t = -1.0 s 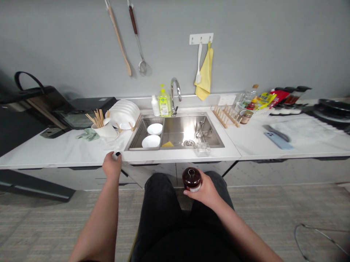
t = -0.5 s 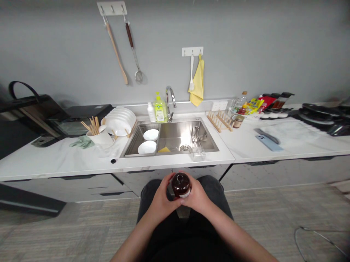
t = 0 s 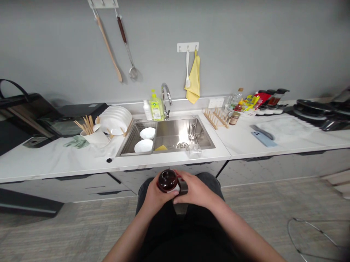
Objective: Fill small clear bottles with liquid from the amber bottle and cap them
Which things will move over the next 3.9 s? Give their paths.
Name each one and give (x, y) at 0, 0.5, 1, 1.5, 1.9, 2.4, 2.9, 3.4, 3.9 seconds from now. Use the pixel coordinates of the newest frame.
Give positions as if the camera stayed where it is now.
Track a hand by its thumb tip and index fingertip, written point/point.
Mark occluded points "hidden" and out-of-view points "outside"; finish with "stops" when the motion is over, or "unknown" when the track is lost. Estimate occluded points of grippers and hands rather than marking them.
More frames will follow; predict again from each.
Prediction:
amber bottle: (168, 181) (152, 168) (155, 141) (166, 124) (168, 129) (167, 130) (168, 131) stops
small clear square bottle: (194, 151) (196, 149) (191, 134) (179, 124) (179, 130) (179, 131) stops
left hand: (177, 191)/(170, 175) (161, 174)/(153, 166) (163, 146)/(158, 139) (171, 128)/(168, 122) (171, 134)/(168, 129) (170, 134)/(168, 128) (170, 136)/(169, 128) stops
right hand: (174, 203)/(172, 170) (194, 155)/(198, 140) (189, 140)/(190, 129) (177, 128)/(177, 121) (178, 134)/(177, 128) (178, 135)/(177, 129) (179, 136)/(177, 130) stops

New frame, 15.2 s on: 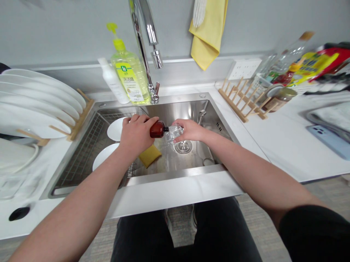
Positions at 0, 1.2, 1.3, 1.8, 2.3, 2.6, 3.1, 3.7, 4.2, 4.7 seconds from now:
amber bottle: (156, 130) (149, 123) (148, 121) (142, 118) (130, 130) (115, 175) outside outside outside outside
small clear square bottle: (175, 132) (173, 130) (174, 130) (187, 153) (211, 202) (209, 204) (210, 207) stops
left hand: (155, 134)/(158, 119) (159, 130)/(148, 119) (158, 127)/(146, 117) (152, 124)/(141, 114) (147, 137)/(128, 121) (133, 188)/(113, 162) outside/(113, 241) outside outside (27, 200)/(27, 188)
right hand: (174, 142)/(172, 128) (174, 141)/(172, 126) (175, 141)/(173, 126) (189, 169)/(187, 141) (211, 223)/(204, 180) (208, 219)/(202, 179) (215, 225)/(209, 161) outside outside outside

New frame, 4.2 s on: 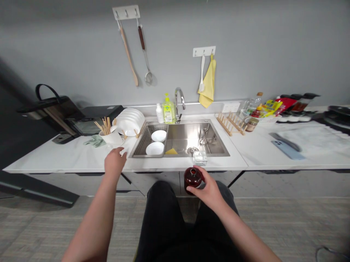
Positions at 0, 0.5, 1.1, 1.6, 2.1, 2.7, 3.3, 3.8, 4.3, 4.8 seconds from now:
amber bottle: (193, 179) (197, 181) (204, 182) (219, 179) (250, 153) (242, 147) stops
white pump cap with tube: (124, 151) (125, 151) (125, 151) (125, 150) (155, 141) (197, 144) (204, 150) (206, 148) (203, 149) (203, 148)
left hand: (127, 152)/(124, 149) (125, 157)/(123, 154) (125, 155)/(122, 151) (126, 153)/(122, 150) (154, 142)/(152, 141) (194, 146)/(192, 146) (204, 153)/(200, 153) (203, 157)/(206, 149) (198, 157)/(202, 145) (202, 158)/(202, 144)
right hand: (188, 187)/(193, 167) (191, 190)/(196, 169) (198, 189)/(203, 169) (214, 184)/(220, 167) (242, 153)/(254, 143) (239, 147)/(256, 137) (197, 165)/(200, 148) stops

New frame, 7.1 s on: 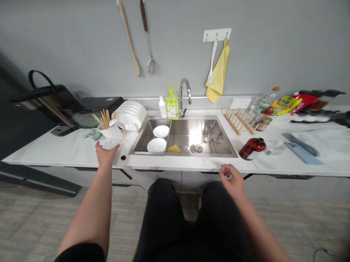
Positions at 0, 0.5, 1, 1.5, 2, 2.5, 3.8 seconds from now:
small clear square bottle: (109, 145) (166, 166) (201, 187) (202, 186) (199, 183) (201, 186) (202, 181)
white pump cap with tube: (107, 140) (166, 160) (199, 180) (202, 181) (197, 179) (198, 180) (183, 174)
left hand: (119, 145)/(101, 144) (166, 172)/(163, 161) (201, 189)/(202, 170) (206, 187)/(203, 164) (206, 190)/(201, 164) (202, 187)/(200, 165) (188, 177)/(185, 167)
right hand: (221, 170)/(221, 168) (189, 188)/(189, 165) (198, 204)/(195, 176) (197, 200)/(197, 177) (194, 199)/(196, 175) (194, 200)/(196, 176) (196, 191)/(200, 173)

